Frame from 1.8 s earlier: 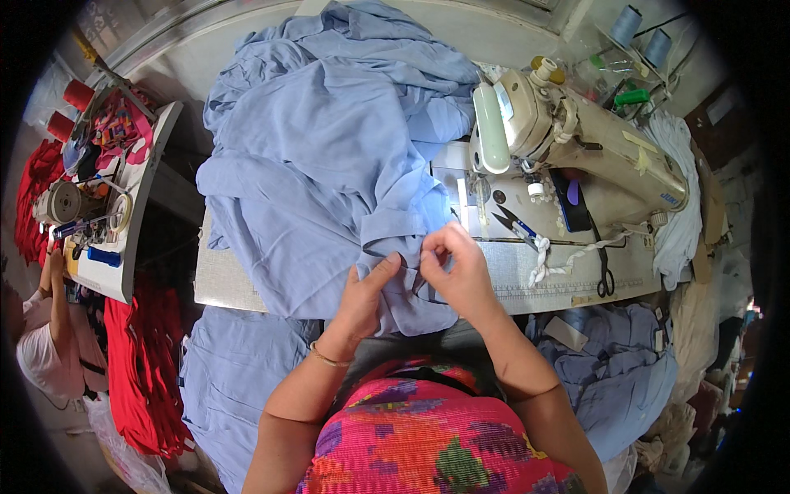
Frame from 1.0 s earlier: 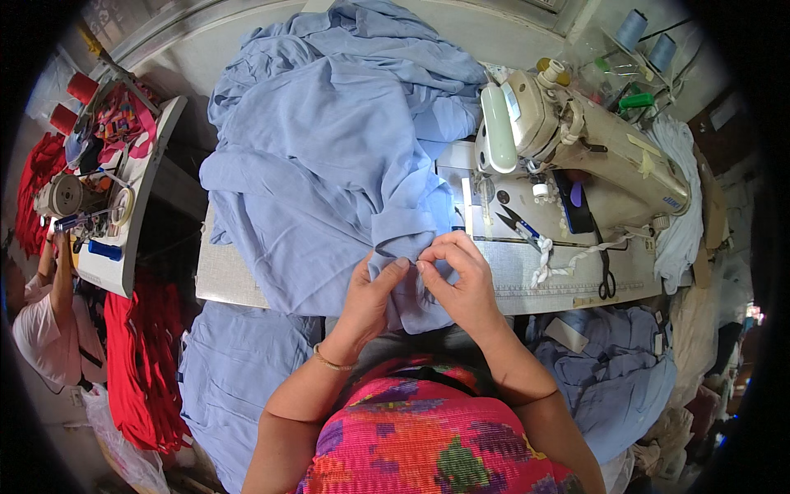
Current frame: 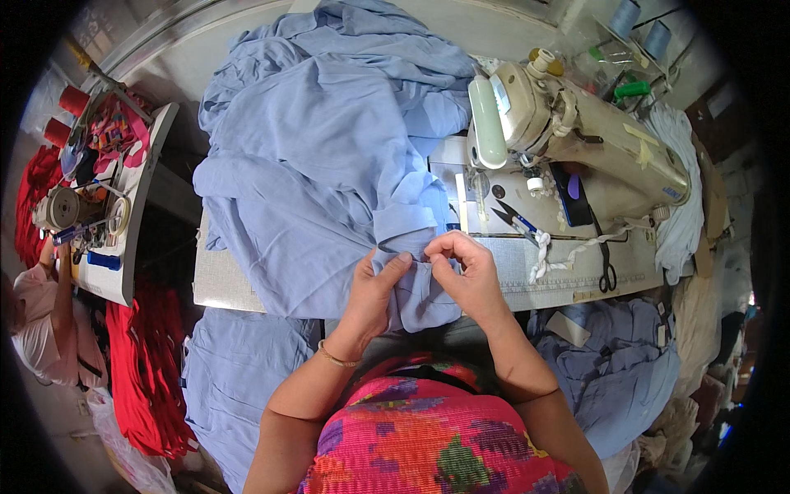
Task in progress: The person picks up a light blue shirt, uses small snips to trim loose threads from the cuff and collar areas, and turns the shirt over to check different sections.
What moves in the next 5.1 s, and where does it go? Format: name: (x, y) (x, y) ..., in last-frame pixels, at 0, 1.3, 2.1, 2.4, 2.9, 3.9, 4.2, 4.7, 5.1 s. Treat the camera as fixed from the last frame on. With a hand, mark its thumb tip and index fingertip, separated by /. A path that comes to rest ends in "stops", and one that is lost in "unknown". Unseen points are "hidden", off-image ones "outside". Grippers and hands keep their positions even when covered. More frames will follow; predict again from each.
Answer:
light blue shirt: (328, 195) (381, 170) (373, 188) (365, 186) (365, 181) (362, 194) (353, 194) stops
left hand: (406, 257)/(410, 245) (400, 231)/(402, 218) (402, 232)/(410, 227) (400, 238)/(407, 231) (400, 243)/(402, 241) (409, 238)/(411, 247) (435, 249)/(437, 262) stops
right hand: (433, 259)/(433, 256) (439, 250)/(444, 245) (431, 259)/(430, 253) (420, 245)/(412, 231) (414, 237)/(409, 234) (434, 250)/(436, 247) (463, 257)/(464, 252) (463, 266)/(466, 261) (459, 261)/(463, 258)

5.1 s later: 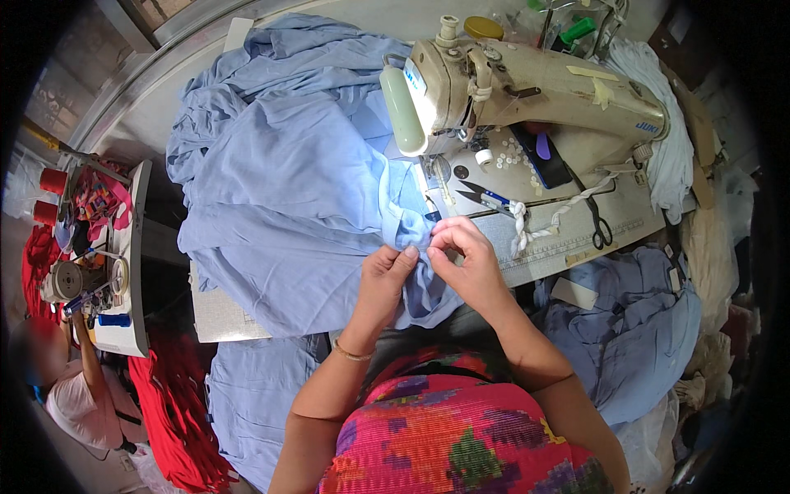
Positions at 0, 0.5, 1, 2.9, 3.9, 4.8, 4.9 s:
light blue shirt: (315, 216) (315, 215) (306, 214) (295, 214) stops
left hand: (410, 247)/(415, 260) (379, 239)/(396, 236) (346, 242)/(370, 228) (361, 253)/(368, 230) (369, 246)/(369, 229) (344, 249)/(358, 232) (344, 249)/(358, 232)
right hand: (433, 252)/(437, 248) (444, 251)/(441, 223) (415, 270)/(405, 230) (399, 254)/(403, 242) (392, 285)/(394, 276) (393, 255)/(393, 240) (388, 254)/(385, 239)

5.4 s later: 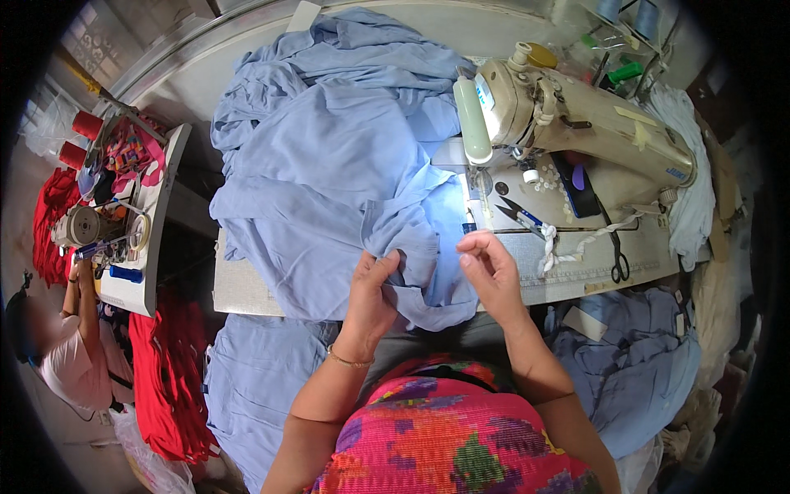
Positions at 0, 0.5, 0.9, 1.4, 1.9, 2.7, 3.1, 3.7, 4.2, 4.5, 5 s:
light blue shirt: (341, 205) (349, 205) (364, 207) (354, 213) (367, 219) (369, 214) (370, 215) (366, 212) (361, 216) (361, 217) (367, 216)
left hand: (395, 251)/(402, 227) (491, 314)/(489, 279) (344, 260)/(329, 227) (203, 256)/(196, 251) (356, 278)/(353, 264) (441, 259)/(437, 251) (391, 238)/(398, 245) (438, 237)/(432, 232) (442, 235)/(436, 244) (441, 234)/(435, 247) (422, 228)/(413, 245)
right hand: (460, 262)/(460, 249) (457, 287)/(449, 252) (500, 235)/(479, 220) (494, 208)/(478, 197) (458, 256)/(472, 209) (473, 247)/(471, 214) (474, 246)/(474, 212) (475, 245)/(470, 216) (443, 264)/(448, 222) (442, 261)/(449, 217) (458, 272)/(458, 224)

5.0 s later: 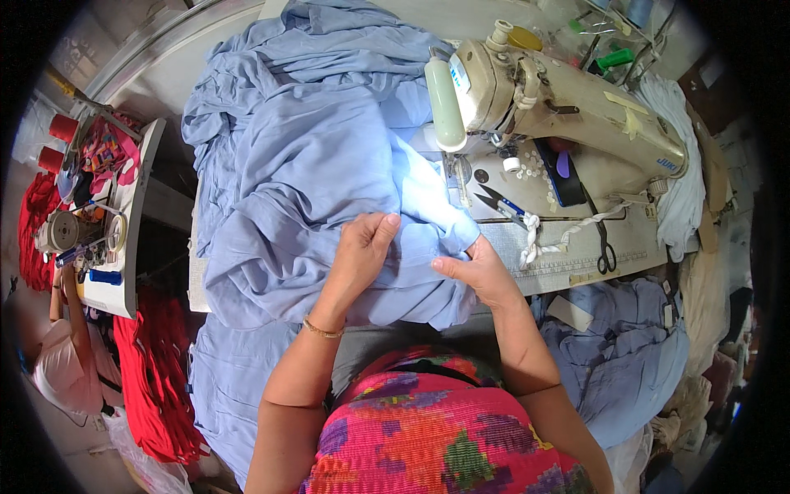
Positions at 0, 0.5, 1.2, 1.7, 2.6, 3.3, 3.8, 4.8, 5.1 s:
left hand: (396, 219)/(387, 236) (427, 239)/(420, 234) (406, 247)/(401, 239) (408, 249)/(406, 245) (407, 259)/(398, 256) (413, 267)/(411, 260) (385, 239)/(387, 235) (415, 263)/(407, 261) (413, 253)/(411, 249)

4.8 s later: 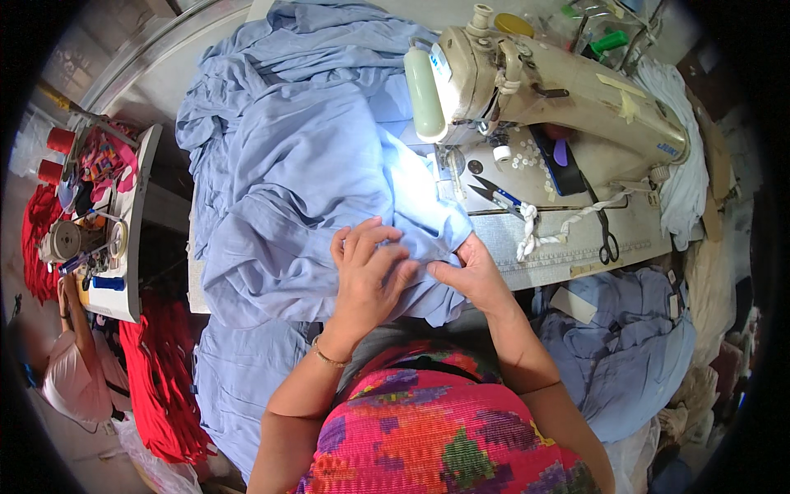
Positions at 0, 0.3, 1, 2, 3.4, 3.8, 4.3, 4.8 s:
light blue shirt: (331, 205) (333, 207) (333, 209) (332, 213) (321, 217) (321, 210) (315, 211) (314, 212)
left hand: (407, 258)/(399, 256) (404, 248)/(402, 243) (430, 242)/(426, 242) (359, 268)/(351, 229) (339, 259)/(339, 244) (358, 273)/(357, 243) (358, 239)/(357, 232) (362, 238)/(358, 227)
right hand: (431, 268)/(431, 213) (433, 266)/(433, 211) (446, 259)/(444, 218) (487, 256)/(494, 205) (398, 282)/(401, 260) (415, 263)/(420, 251) (403, 264)/(402, 213) (387, 230)/(373, 189)

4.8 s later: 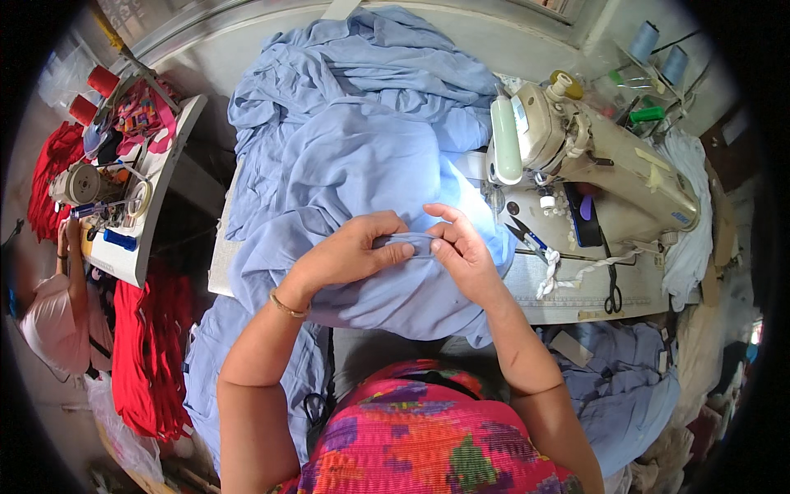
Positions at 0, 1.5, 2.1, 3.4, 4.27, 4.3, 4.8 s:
light blue shirt: (368, 220) (378, 225) (304, 180) (345, 197) (334, 199) stops
small blue-handled thread snips: (527, 236) (527, 236) (527, 236) (527, 236) (482, 286) (473, 287) (460, 287)
left hand: (411, 253)/(406, 242) (424, 282)/(426, 274) (185, 56)/(212, 42) (438, 260)/(433, 230) (427, 270)/(424, 234) stops
right hand: (432, 251)/(427, 210) (438, 262)/(436, 234) (356, 280)/(324, 255) (531, 181)/(544, 176) (483, 285)/(478, 276) (471, 293)/(466, 284) (459, 292)/(458, 279)

